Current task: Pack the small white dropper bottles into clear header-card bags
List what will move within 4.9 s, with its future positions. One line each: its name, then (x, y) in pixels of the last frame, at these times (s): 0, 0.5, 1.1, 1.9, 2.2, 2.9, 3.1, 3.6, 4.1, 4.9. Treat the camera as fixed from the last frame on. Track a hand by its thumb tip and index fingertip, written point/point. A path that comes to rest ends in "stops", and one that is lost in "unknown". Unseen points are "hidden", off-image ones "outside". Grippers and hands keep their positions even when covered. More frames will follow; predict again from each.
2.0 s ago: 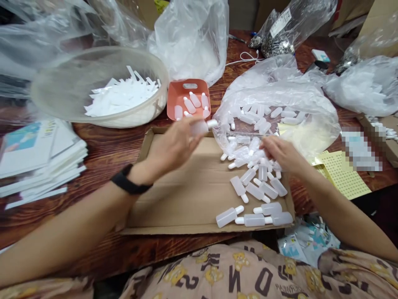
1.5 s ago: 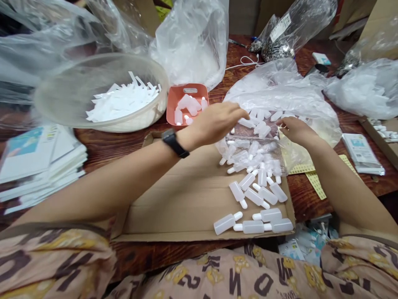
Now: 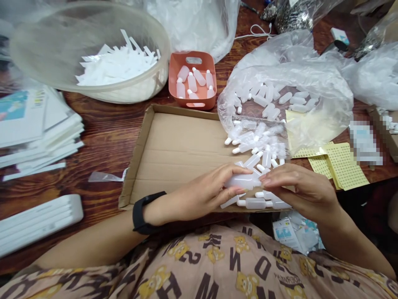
small white dropper bottle: (244, 180) (237, 195) (215, 171) (222, 189) (226, 194) (231, 193) (231, 194) (230, 191) (232, 179) hidden
left hand: (242, 190)/(253, 176) (237, 197)/(247, 186) (220, 178)/(223, 165) (227, 196)/(230, 180) (226, 204)/(234, 188) (230, 206)/(237, 189) (230, 204)/(237, 188) (230, 201)/(236, 187) (227, 186)/(239, 177) (251, 94)/(257, 94)
right hand: (268, 187)/(259, 184) (249, 195)/(243, 193) (240, 109)/(236, 107) (247, 193)/(240, 196) (244, 194)/(237, 178) (245, 195)/(245, 196) (245, 199)/(244, 198) (243, 194)/(248, 202) (240, 175)/(255, 195) (278, 116)/(276, 111)

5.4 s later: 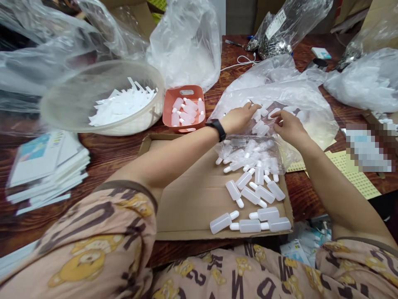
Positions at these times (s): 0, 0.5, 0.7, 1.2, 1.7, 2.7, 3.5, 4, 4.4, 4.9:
small white dropper bottle: hidden (229, 171) (224, 185) (219, 200) (200, 176) (210, 193) (226, 210) (220, 207) (177, 127) hidden
white bottle cap: hidden hidden hidden hidden hidden (236, 192) (246, 210) (242, 208) (193, 125) hidden
left hand: (250, 121)/(257, 111) (242, 172)/(239, 166) (236, 188)/(236, 178) (225, 204)/(226, 193) (210, 174)/(207, 169) (219, 197)/(224, 186) (226, 218)/(230, 209) (222, 212)/(227, 203) (186, 125)/(186, 122) (249, 123)/(259, 119)
right hand: (273, 127)/(269, 120) (260, 186)/(262, 187) (256, 195)/(254, 195) (242, 208)/(235, 202) (241, 119)/(236, 113) (239, 199)/(231, 196) (239, 210)/(243, 220) (233, 220)/(244, 213) (253, 159)/(255, 164) (280, 130)/(278, 126)

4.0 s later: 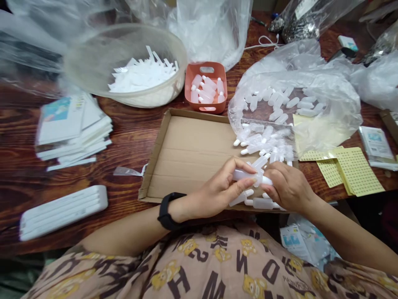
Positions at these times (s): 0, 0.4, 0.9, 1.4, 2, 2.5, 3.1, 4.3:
small white dropper bottle: (246, 177) (213, 97) hidden hidden hidden hidden hidden hidden
small white dropper bottle: hidden hidden hidden hidden (256, 161) (257, 179) (258, 188) (248, 164)
white bottle cap: (266, 180) (227, 97) hidden hidden hidden hidden hidden hidden
left hand: (253, 179)/(252, 175) (224, 96)/(220, 94) (272, 107)/(281, 105) (270, 118)/(273, 112) (266, 163)/(264, 157) (268, 184)/(267, 178) (267, 193)/(269, 185) (254, 170)/(257, 160)
right hand: (261, 187)/(264, 186) (278, 139)/(275, 146) (296, 121)/(294, 116) (294, 122)/(288, 118) (282, 149)/(285, 139) (274, 181)/(286, 183) (282, 189)/(290, 199) (293, 117)/(286, 113)

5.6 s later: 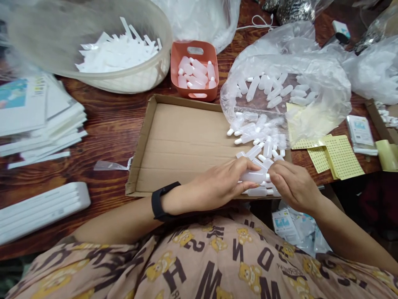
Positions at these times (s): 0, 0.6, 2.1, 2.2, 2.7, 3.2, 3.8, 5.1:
small white dropper bottle: (254, 176) (236, 177) hidden hidden hidden hidden hidden hidden
small white dropper bottle: hidden hidden hidden hidden (252, 147) (252, 154) (232, 164) (191, 185)
white bottle cap: (269, 177) (253, 180) hidden hidden hidden hidden hidden hidden
left hand: (258, 187)/(259, 175) (241, 184)/(244, 176) (251, 96)/(255, 103) (254, 99)/(258, 97) (259, 152)/(264, 142) (263, 156)/(260, 154) (238, 168)/(242, 159) (194, 193)/(200, 178)
right hand: (270, 175)/(267, 182) (249, 183)/(253, 180) (283, 107)/(276, 105) (285, 105)/(278, 101) (282, 137)/(283, 136) (272, 147)/(277, 150) (255, 163)/(242, 159) (186, 111)/(184, 111)

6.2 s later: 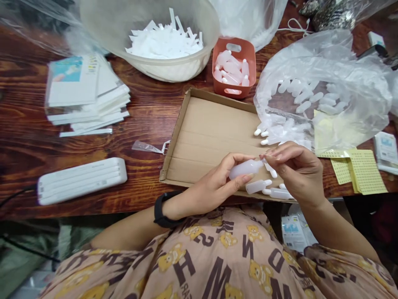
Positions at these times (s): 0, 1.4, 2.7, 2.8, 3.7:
small white dropper bottle: (245, 169) (251, 149) (282, 182) (275, 177) (269, 180)
white bottle cap: hidden hidden (294, 182) (292, 178) (284, 181)
left hand: (251, 176)/(255, 161) (258, 152)/(254, 144) (278, 189)/(287, 180) (277, 187)/(284, 177) (274, 189)/(278, 179)

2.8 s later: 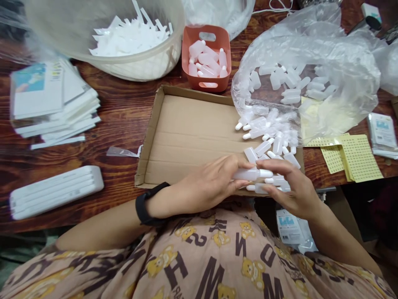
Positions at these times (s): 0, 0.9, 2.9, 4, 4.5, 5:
small white dropper bottle: hidden hidden (238, 122) (239, 165) (242, 168) (217, 157)
clear dropper tip: hidden hidden hidden (258, 165) (259, 165) (235, 153)
left hand: (249, 185)/(257, 173) (247, 188)/(253, 175) (248, 127)/(242, 118) (248, 176)/(249, 160) (247, 178)/(249, 164) (225, 162)/(222, 154)
right hand: (266, 184)/(260, 163) (253, 185)/(260, 183) (302, 97)/(295, 95) (273, 172)/(263, 167) (264, 171)/(262, 177) (281, 66)/(274, 67)

